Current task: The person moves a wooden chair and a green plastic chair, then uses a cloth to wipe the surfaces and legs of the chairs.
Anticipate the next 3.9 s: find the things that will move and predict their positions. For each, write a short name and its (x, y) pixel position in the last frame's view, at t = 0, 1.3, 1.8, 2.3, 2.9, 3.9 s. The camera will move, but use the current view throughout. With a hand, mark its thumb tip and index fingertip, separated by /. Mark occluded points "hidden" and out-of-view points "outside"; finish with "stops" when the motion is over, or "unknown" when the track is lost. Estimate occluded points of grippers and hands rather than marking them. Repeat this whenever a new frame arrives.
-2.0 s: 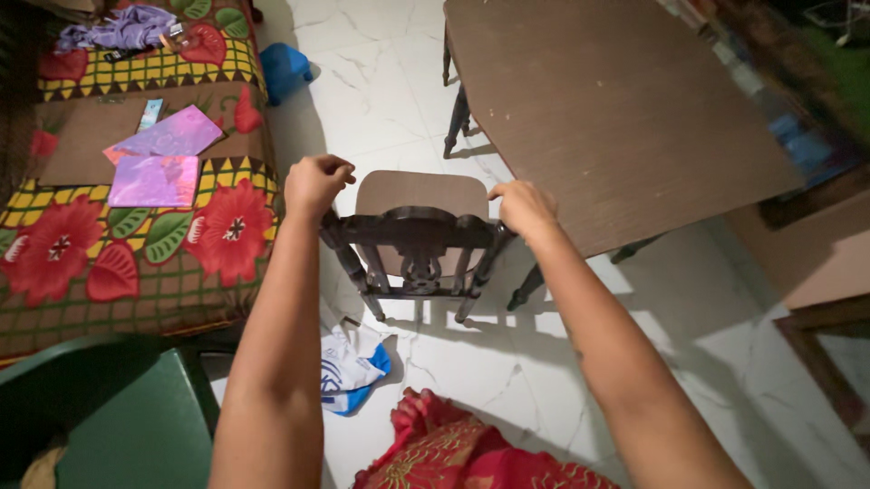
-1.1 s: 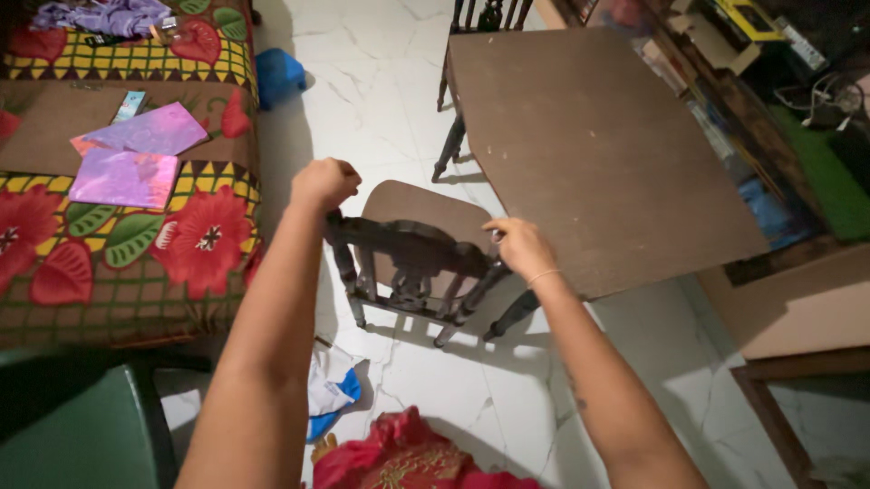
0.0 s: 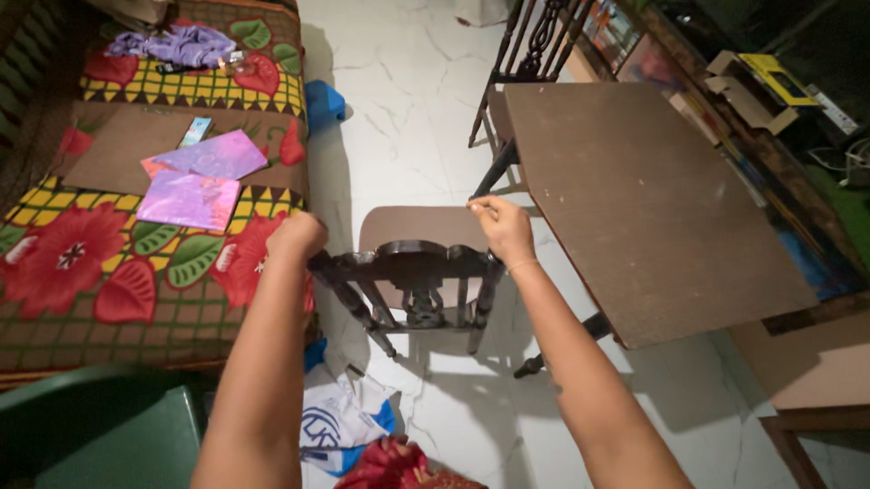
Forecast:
dark wooden chair: (419, 272) (463, 304) (476, 314) (491, 302) (487, 277) (467, 246)
left hand: (315, 231)/(315, 228) (395, 232)/(394, 232) (424, 240)/(417, 236) (444, 213)/(439, 215) (448, 187)/(442, 192) (436, 151)/(410, 133)
right hand: (474, 206)/(473, 205) (551, 241)/(547, 240) (572, 269)/(565, 265) (591, 281)/(583, 276) (591, 255)/(584, 252) (542, 226)/(536, 222)

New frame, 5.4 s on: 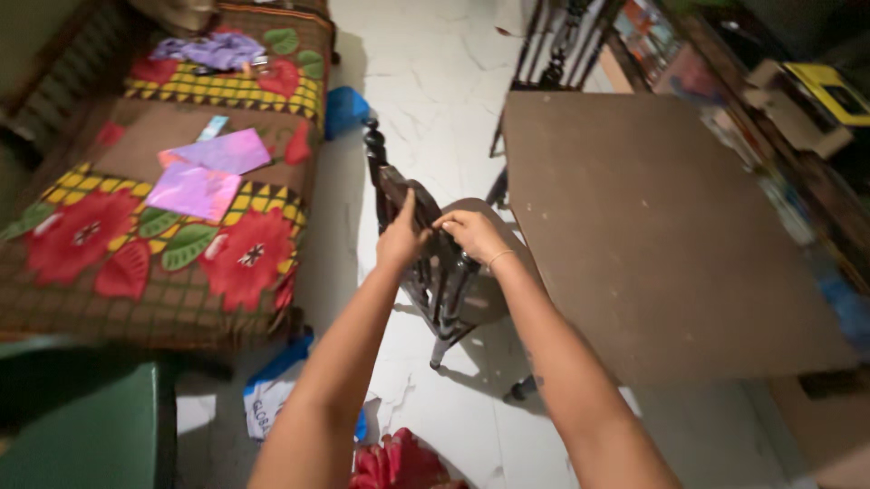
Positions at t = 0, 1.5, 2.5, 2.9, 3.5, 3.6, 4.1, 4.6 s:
dark wooden chair: (442, 265) (198, 446) stops
green plastic chair: (84, 421) outside outside outside outside outside outside outside
left hand: (430, 234)/(407, 189) outside outside outside outside outside outside outside
right hand: (443, 223)/(437, 225) outside outside outside outside outside outside outside

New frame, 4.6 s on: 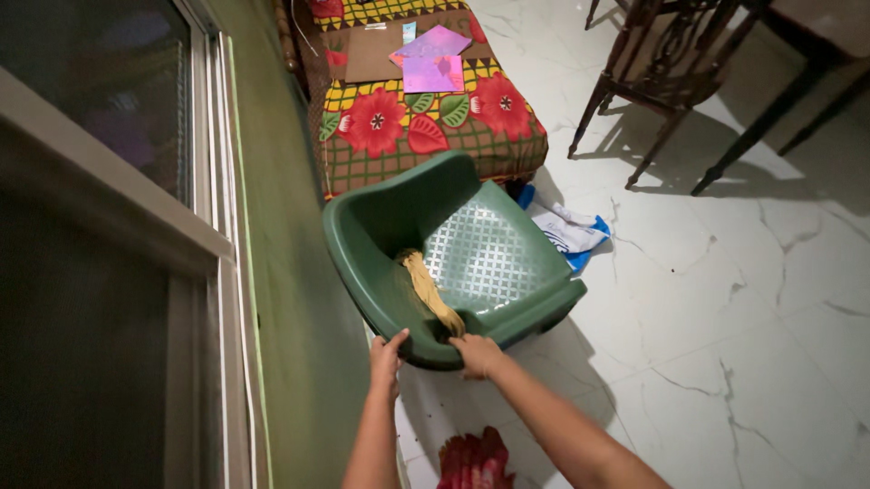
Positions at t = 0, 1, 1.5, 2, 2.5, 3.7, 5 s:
green plastic chair: (449, 261) (448, 260) (458, 270) (458, 274) (447, 269) (455, 236) (776, 206)
left hand: (404, 331)/(398, 333) (408, 312)/(393, 308) (418, 327)/(404, 340) (400, 327)/(385, 328) (382, 300)/(354, 297) (391, 230)/(376, 218) (803, 125)/(763, 80)
right hand: (463, 378)/(451, 339) (479, 350)/(472, 330) (509, 342)/(505, 322) (520, 340)/(517, 320) (512, 334)/(520, 317) (547, 290)/(549, 292) (863, 321)/(852, 300)

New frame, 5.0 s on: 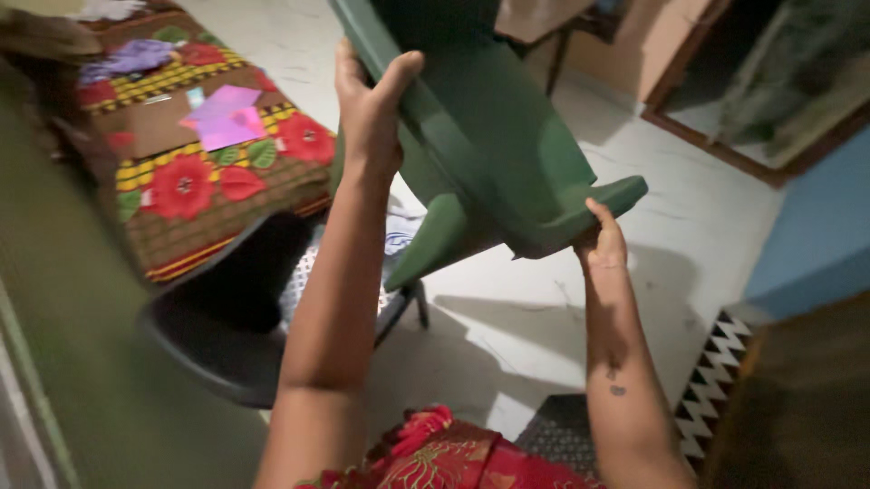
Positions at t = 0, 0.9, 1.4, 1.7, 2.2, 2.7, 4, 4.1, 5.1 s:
green plastic chair: (483, 136) (650, 196) (632, 191) (625, 169) (619, 169) (634, 179) (666, 208) stops
left hand: (413, 56)/(382, 36) (649, 113)/(636, 98) (621, 132)/(613, 124) (601, 120)/(593, 115) (582, 145)/(574, 146) (604, 176)/(592, 176) (618, 255)/(612, 263) (620, 254)/(613, 262) (615, 233)/(621, 230)
right hand: (591, 202)/(585, 192) (717, 284)/(713, 285) (675, 281)/(672, 286) (671, 254)/(672, 259) (610, 186)/(635, 173) (617, 242)/(624, 212) (686, 301)/(679, 280) (687, 298)/(678, 277) (645, 296)/(633, 279)

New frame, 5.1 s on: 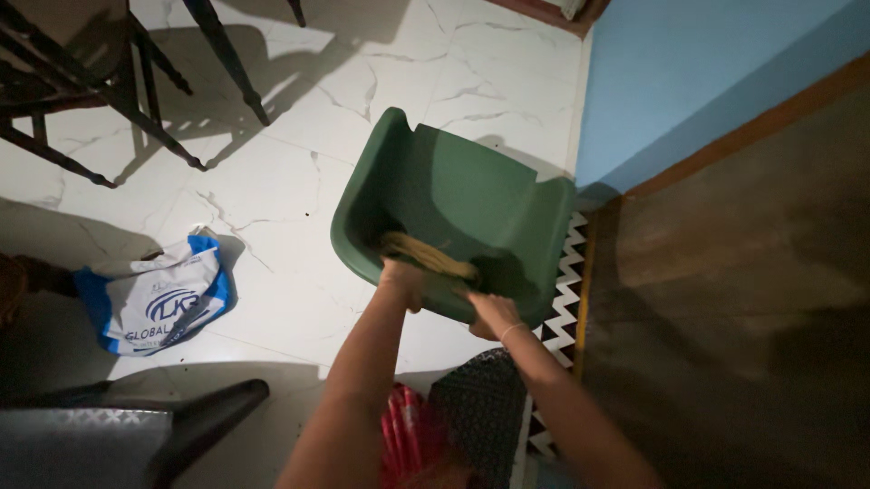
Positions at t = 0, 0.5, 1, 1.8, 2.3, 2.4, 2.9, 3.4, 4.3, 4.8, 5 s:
green plastic chair: (455, 217) (423, 194) (357, 202) (437, 188) (470, 170) (472, 171) (459, 174) (453, 184) stops
yellow cloth: (428, 255) (428, 255) (428, 255) (428, 255) (428, 255) (428, 255) (428, 255) (426, 223) (411, 247) (420, 212) (414, 201)
left hand: (419, 276)/(425, 261) (389, 288)/(387, 279) (377, 310)/(386, 277) (444, 291)/(440, 273) (435, 265)/(440, 255) (437, 263)/(439, 254) (481, 255)/(461, 238) (439, 236)/(411, 213) (415, 245)/(400, 231) (438, 227)/(422, 206) (467, 248)/(452, 219)
right hand: (482, 316)/(464, 294) (465, 289)/(433, 267) (438, 282)/(410, 270) (508, 283)/(478, 263) (501, 275)/(481, 255) (503, 275)/(484, 256) (503, 283)/(489, 254) (437, 257)/(439, 252) (413, 265)/(409, 264) (427, 223)/(426, 219) (417, 195)/(412, 191)

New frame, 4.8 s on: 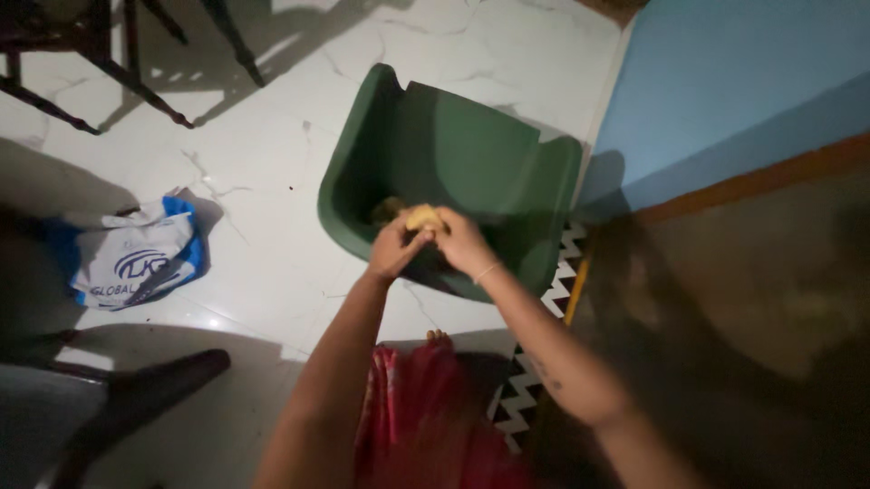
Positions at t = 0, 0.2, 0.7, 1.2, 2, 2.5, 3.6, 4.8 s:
green plastic chair: (451, 183) (451, 183) (451, 183) (451, 183) (451, 183) (451, 183) (451, 183) (436, 209)
yellow cloth: (420, 219) (407, 223) (552, 119) (279, 200) (137, 357) outside outside outside
left hand: (439, 234)/(426, 206) (466, 268)/(454, 230) (376, 205)/(375, 186) (202, 215)/(122, 143) outside outside outside (392, 275)/(398, 253)
right hand: (428, 227)/(427, 221) (413, 212)/(409, 204) outside (390, 224)/(354, 123) (64, 397)/(18, 365) outside outside (479, 316)/(473, 281)

